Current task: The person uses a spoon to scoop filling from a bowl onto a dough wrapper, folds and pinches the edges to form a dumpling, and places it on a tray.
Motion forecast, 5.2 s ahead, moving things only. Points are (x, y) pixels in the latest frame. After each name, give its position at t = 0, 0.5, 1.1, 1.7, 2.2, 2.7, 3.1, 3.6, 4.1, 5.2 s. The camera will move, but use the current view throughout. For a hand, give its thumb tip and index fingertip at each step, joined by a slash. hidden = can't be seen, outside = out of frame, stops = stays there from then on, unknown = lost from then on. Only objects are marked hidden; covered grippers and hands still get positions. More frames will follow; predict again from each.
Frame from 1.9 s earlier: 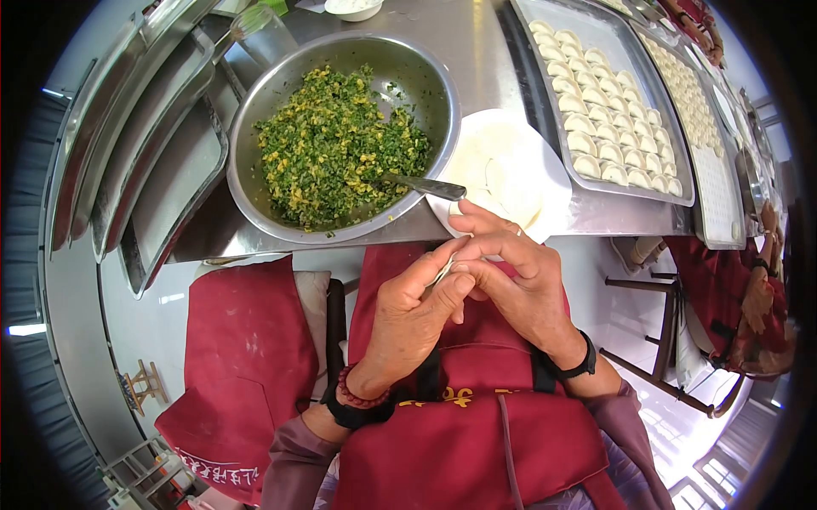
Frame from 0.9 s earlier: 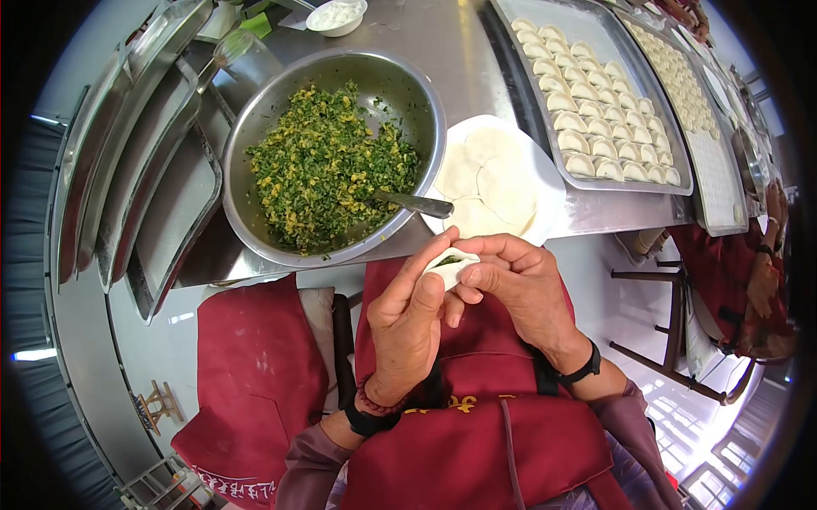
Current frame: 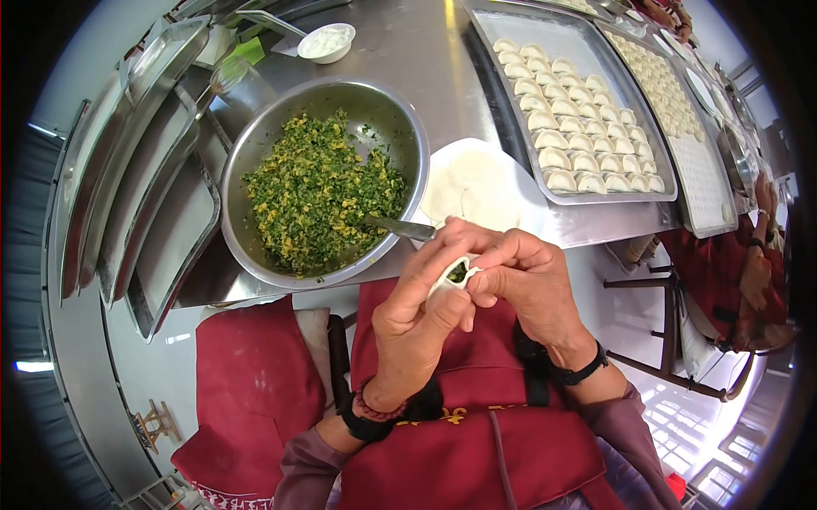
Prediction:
crescent dumpling with green filling: (453, 277) (461, 299) (472, 301) (461, 302) (463, 309) (462, 304) (462, 294) (476, 292) (468, 291) hidden
left hand: (462, 291)/(458, 235) (478, 305)/(462, 239) (456, 298)/(477, 269) (404, 263)/(481, 262) (419, 265)/(481, 268) (416, 255)/(476, 253) (435, 268)/(476, 259) (452, 272)/(483, 272) (450, 271)/(483, 268) (425, 260)/(491, 263)
right hand: (477, 279)/(475, 264) (489, 287)/(478, 278) (482, 302)/(479, 287) (473, 302)/(472, 288) (468, 315)/(461, 295) (471, 307)/(469, 297) (470, 297)/(465, 287) (467, 301)/(466, 268) (475, 294)/(470, 287) (473, 307)/(466, 300)

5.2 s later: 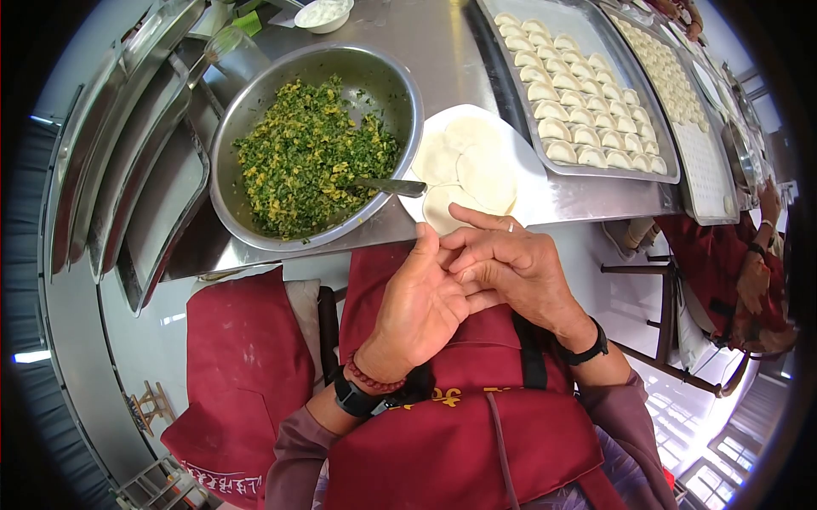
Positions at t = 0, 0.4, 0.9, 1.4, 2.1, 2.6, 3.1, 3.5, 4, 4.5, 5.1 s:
crescent dumpling with green filling: hidden hidden (464, 254) (469, 265) (480, 256) (472, 262) (469, 263) (471, 263) (472, 256) (485, 255) (499, 254)
left hand: (416, 221)/(486, 228) (414, 221)/(485, 228) (412, 225)/(483, 224) (415, 223)/(489, 226) (446, 243)/(471, 223) (439, 241)/(467, 222) (426, 240)/(472, 219) (419, 244)/(465, 222) (418, 238)/(472, 219) (432, 226)/(502, 243) (431, 207)/(510, 228)
right hand: (466, 273)/(459, 265) (464, 272)/(454, 261) (472, 264)/(463, 252) (475, 261)/(471, 254) (477, 275)/(471, 235) (475, 285)/(468, 239) (469, 288)/(472, 264) (475, 292)/(478, 255) (482, 274)/(480, 247) (476, 298)/(478, 288) (507, 260)/(503, 256)

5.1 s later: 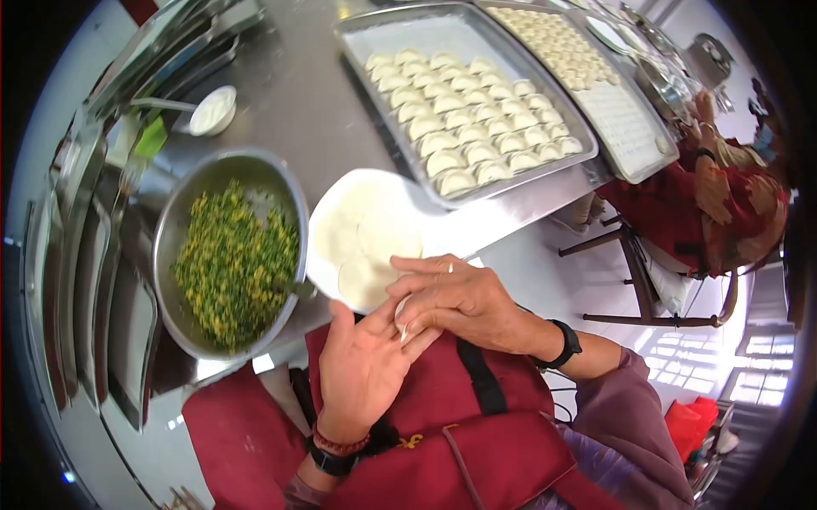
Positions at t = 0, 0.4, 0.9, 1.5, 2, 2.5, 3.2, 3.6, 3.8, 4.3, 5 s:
crescent dumpling with green filling: (405, 319) (455, 164) (523, 61) (516, 72) stops
round dough wrapper / dumpling: hidden hidden hidden hidden hidden hidden (381, 231) (383, 233) (381, 234) (381, 237) (380, 254)
left hand: (329, 298)/(413, 286) (339, 310)/(405, 314) (339, 314)/(379, 319) (338, 309)/(372, 301) (340, 326)/(384, 329) (341, 329)/(379, 323) (331, 332)/(366, 318) (334, 329)/(368, 317) (337, 328)/(372, 315) (349, 321)/(382, 311) (351, 309)/(392, 302)
right hand: (413, 322)/(408, 319) (465, 159)/(456, 158) (517, 60)/(514, 56) (510, 73)/(505, 72) (528, 65)/(514, 57) (460, 183)/(446, 166) (373, 218)/(370, 208) (368, 209)/(366, 197) (369, 208)/(366, 198) (368, 212)/(364, 201) (379, 235)/(379, 228)

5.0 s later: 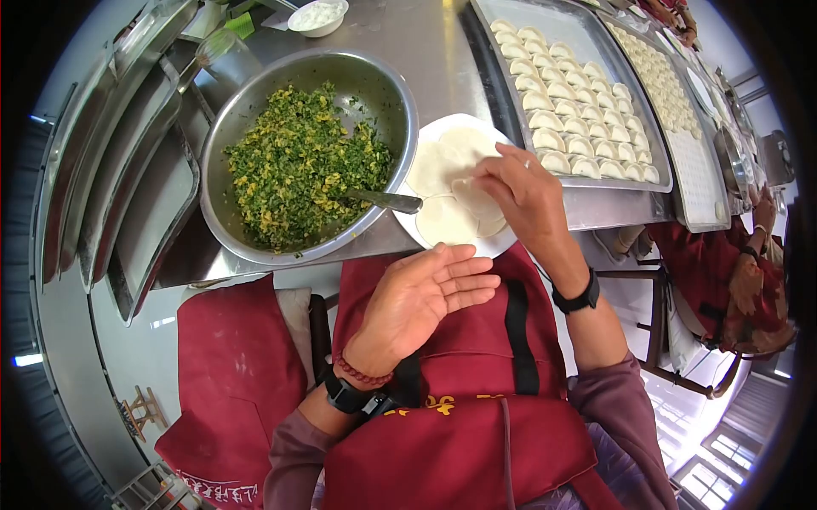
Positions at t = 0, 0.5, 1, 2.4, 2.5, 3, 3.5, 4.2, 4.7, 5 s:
round dough wrapper / dumpling: (477, 199) (440, 255) (321, 299) (261, 272) (262, 259) (263, 223) (263, 229) (269, 225) (290, 234) (288, 237)
flat metal spoon: (384, 200) (384, 200) (374, 199) (337, 140) (336, 140) (311, 248) (326, 215) (386, 169) (366, 203) (359, 203)
left hand: (436, 244)/(474, 251) (427, 245)/(455, 229) (305, 295)/(335, 273) (217, 266)/(262, 234) (215, 251)/(262, 219) (211, 211)/(255, 178) (210, 215)/(250, 178) (210, 216)/(257, 180) (221, 219)/(288, 196) (215, 219)/(287, 197)
right hand: (482, 181)/(486, 173) (488, 254)/(490, 246) (383, 226)/(381, 183) (358, 102)/(347, 118) (362, 101)/(348, 116) (342, 309)/(323, 276) (378, 252)/(363, 222) (457, 158)/(428, 144) (417, 154)/(394, 162) (427, 152)/(401, 158)

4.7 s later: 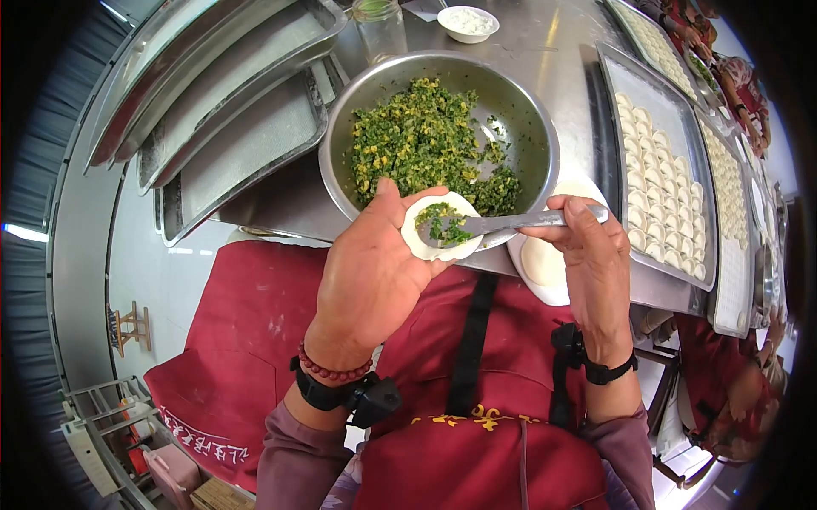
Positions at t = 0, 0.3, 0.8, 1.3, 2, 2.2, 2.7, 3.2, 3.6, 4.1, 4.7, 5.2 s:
round dough wrapper / dumpling: (442, 226) (442, 228) (428, 268) (481, 296) (489, 299) (483, 295) (496, 304) (507, 319) (506, 315) (523, 306) (521, 305) (529, 305)
flat metal spoon: (508, 223) (500, 220) (538, 207) (501, 220) stops
left hand: (377, 182)/(445, 189) (373, 180)/(445, 189) (362, 227)/(428, 228) (421, 245)/(486, 259) (428, 246)/(498, 259) (417, 246)/(491, 254) (437, 251)/(505, 265) (535, 348)/(530, 287) (526, 326)/(529, 288) (515, 325)/(527, 279) (515, 322)/(522, 273) (520, 321)/(532, 281)
right hand: (578, 203)/(553, 200) (585, 205)/(560, 199) (567, 217)/(559, 204) (551, 272)/(559, 244) (503, 347)/(516, 283) (508, 346)/(521, 285) (515, 338)/(522, 322) (524, 320)/(529, 311) (524, 312)/(529, 299) (543, 317)/(534, 280) (532, 319)/(539, 292) (546, 308)/(536, 280)

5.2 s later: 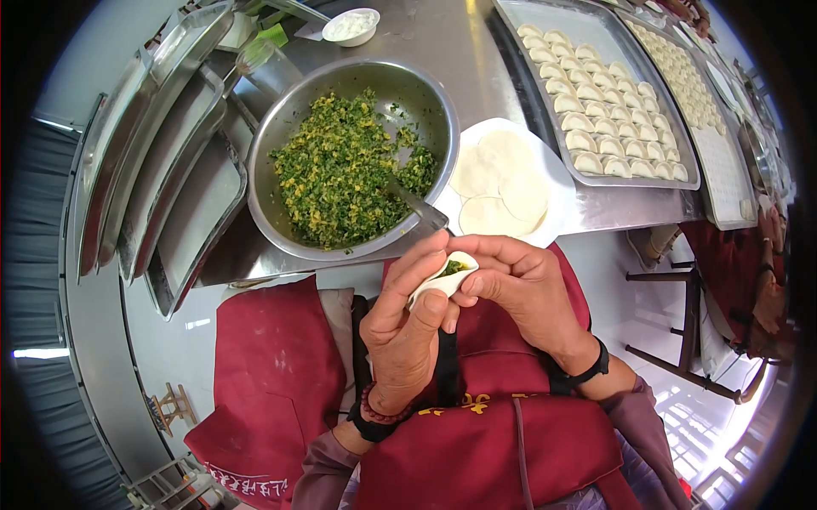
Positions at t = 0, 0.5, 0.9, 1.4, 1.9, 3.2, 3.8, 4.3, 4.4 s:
round dough wrapper / dumpling: (446, 277) (465, 250) (502, 264) (517, 272) (522, 267) (501, 284) (496, 278) stops
left hand: (433, 296)/(438, 252) (467, 266)/(468, 215) (507, 276)/(511, 232) (535, 276)/(520, 222) (525, 279)/(529, 230) (464, 230)/(518, 249) (463, 232)/(519, 248) (462, 237)/(514, 239) (462, 240)/(510, 238)
right hand: (468, 274)/(451, 249) (503, 240)/(489, 232) (530, 261)/(525, 250) (543, 260)/(535, 253) (534, 264)/(530, 250) (517, 282)/(513, 266) (504, 284)/(502, 269) (506, 280)/(505, 270) (504, 274)/(503, 264)

